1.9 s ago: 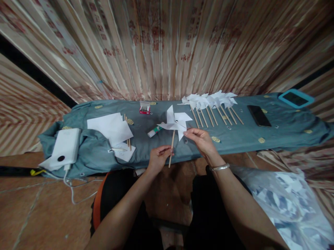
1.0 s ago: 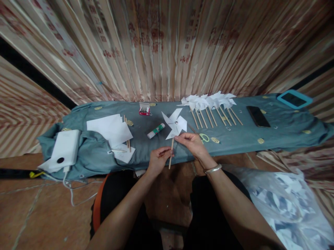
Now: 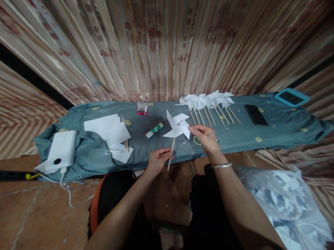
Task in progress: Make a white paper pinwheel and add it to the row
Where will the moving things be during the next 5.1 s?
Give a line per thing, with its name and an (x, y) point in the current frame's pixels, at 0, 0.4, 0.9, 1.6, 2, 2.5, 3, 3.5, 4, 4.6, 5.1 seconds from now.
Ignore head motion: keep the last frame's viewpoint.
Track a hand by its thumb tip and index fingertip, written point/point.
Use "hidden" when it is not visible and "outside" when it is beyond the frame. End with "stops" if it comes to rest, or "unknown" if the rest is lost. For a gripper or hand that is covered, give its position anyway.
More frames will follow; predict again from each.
white paper pinwheel on wooden stick: (178, 126) (176, 126) (175, 125) (174, 125) (179, 126) (178, 125) (176, 124) (172, 123) (173, 122) (184, 125) (186, 121)
left hand: (175, 152)/(172, 151) (175, 152)/(172, 150) (175, 151)/(172, 149) (174, 150)/(171, 149) (177, 153)/(174, 152) (176, 152)/(173, 150) (176, 151)/(174, 150) (174, 150)/(172, 148) (174, 150)/(171, 149) (181, 152)/(177, 150) (185, 149)/(182, 148)
right hand: (188, 128)/(189, 129) (185, 131)/(186, 132) (178, 134)/(181, 136) (183, 129)/(183, 135) (190, 125)/(190, 127) (187, 128)/(189, 131) (183, 128)/(185, 131) (176, 131)/(177, 134) (185, 128)/(185, 135) (196, 121)/(194, 128) (196, 123)/(195, 128)

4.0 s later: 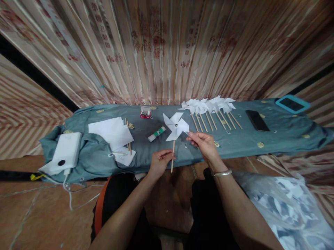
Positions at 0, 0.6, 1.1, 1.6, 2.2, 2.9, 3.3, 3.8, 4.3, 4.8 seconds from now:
white paper pinwheel on wooden stick: (176, 127) (186, 130) (188, 128) (184, 125) (172, 122) (183, 99) (182, 107) stops
left hand: (177, 154)/(174, 153) (183, 156)/(179, 154) (188, 153)/(184, 152) (187, 149)/(184, 148) (180, 145)/(178, 145) (177, 146)/(176, 145) (174, 146)/(176, 151) (173, 146)/(175, 152) (173, 147)/(175, 152) (175, 150)/(175, 153)
right hand: (188, 133)/(188, 140) (199, 126)/(197, 132) (199, 128)/(198, 133) (192, 129)/(190, 133) (174, 139)/(176, 142) (184, 113)/(184, 117) (184, 116)/(185, 118) (183, 118)/(185, 119) (182, 118)/(185, 120) (183, 134)/(181, 134)

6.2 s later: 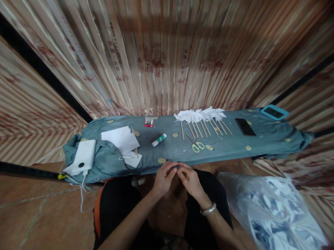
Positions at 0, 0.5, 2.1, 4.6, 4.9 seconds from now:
black smartphone: (245, 127) (245, 127) (245, 127) hidden (247, 139)
left hand: (177, 169)/(180, 165) (195, 204)/(194, 182) (220, 204)/(221, 173) (192, 169)/(193, 159) (201, 161)/(201, 152)

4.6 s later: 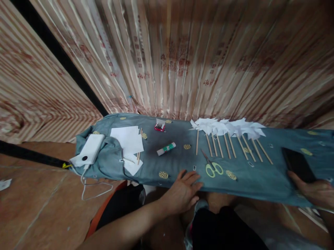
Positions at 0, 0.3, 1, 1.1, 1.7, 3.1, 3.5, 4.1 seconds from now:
black smartphone: hidden (306, 183) (188, 166) (176, 160) (177, 170) (187, 176) stops
left hand: (199, 201)/(204, 186) (214, 196)/(217, 183) (186, 151)/(195, 146) (174, 145)/(186, 142) (170, 148)/(185, 150) (175, 153)/(189, 159) (176, 153)/(187, 157) unknown

